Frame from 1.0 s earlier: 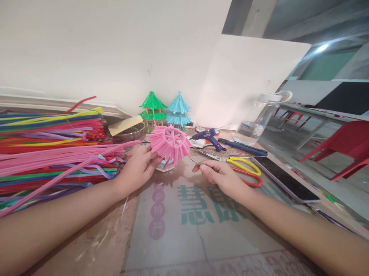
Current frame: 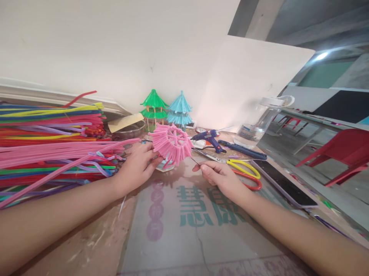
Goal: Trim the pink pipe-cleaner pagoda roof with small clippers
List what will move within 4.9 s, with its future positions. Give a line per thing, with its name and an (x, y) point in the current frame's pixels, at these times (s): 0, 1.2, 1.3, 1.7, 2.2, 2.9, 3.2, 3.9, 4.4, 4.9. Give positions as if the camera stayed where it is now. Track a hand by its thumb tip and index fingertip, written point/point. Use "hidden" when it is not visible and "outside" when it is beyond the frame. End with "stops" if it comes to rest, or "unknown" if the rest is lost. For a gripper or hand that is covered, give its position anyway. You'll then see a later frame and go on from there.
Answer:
pink pipe-cleaner pagoda: (171, 145) (171, 144) (171, 145) (172, 145) (172, 145) (172, 145) (172, 146) (166, 148) (167, 149) (162, 154)
small metal clippers: (196, 162) (196, 161) (196, 162) (196, 161) (195, 161) (196, 162) (195, 162) (202, 159) (202, 154) (202, 154)
left hand: (161, 157)/(162, 162) (162, 157)/(161, 163) (162, 158)/(161, 163) (162, 158)/(161, 163) (162, 158)/(161, 163) (162, 158)/(161, 164) (162, 158)/(161, 164) (156, 158)/(164, 153) (153, 161)/(158, 164) (160, 154)/(165, 146)
right hand: (198, 165)/(192, 173) (197, 166)/(192, 172) (197, 166)/(192, 172) (197, 166)/(191, 172) (197, 166)/(191, 172) (196, 166)/(192, 173) (196, 166)/(192, 172) (200, 164)/(197, 169) (204, 161)/(201, 165) (203, 161)/(200, 163)

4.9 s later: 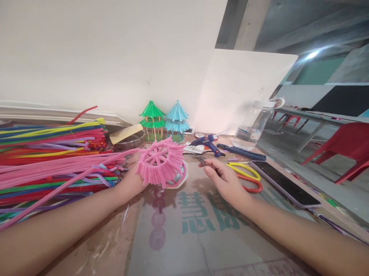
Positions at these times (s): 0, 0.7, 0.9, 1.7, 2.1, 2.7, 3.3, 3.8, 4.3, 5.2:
pink pipe-cleaner pagoda: (162, 163) (169, 167) (170, 168) (167, 161) (166, 162) (166, 163) stops
small metal clippers: (201, 159) (200, 159) (201, 159) (198, 165) (196, 169) (195, 174) stops
left hand: (160, 162)/(165, 154) (159, 171)/(168, 163) (156, 171)/(164, 163) (172, 176)/(171, 160) (169, 173)/(171, 164) unknown

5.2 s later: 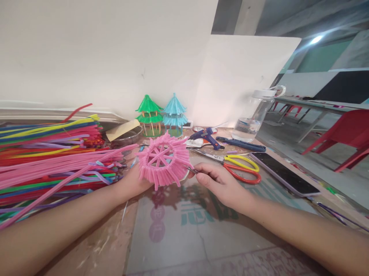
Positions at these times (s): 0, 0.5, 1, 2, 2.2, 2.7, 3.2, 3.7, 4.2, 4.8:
pink pipe-cleaner pagoda: (164, 160) (164, 160) (164, 160) (164, 159) (164, 159) (172, 161) (169, 158) (167, 156) stops

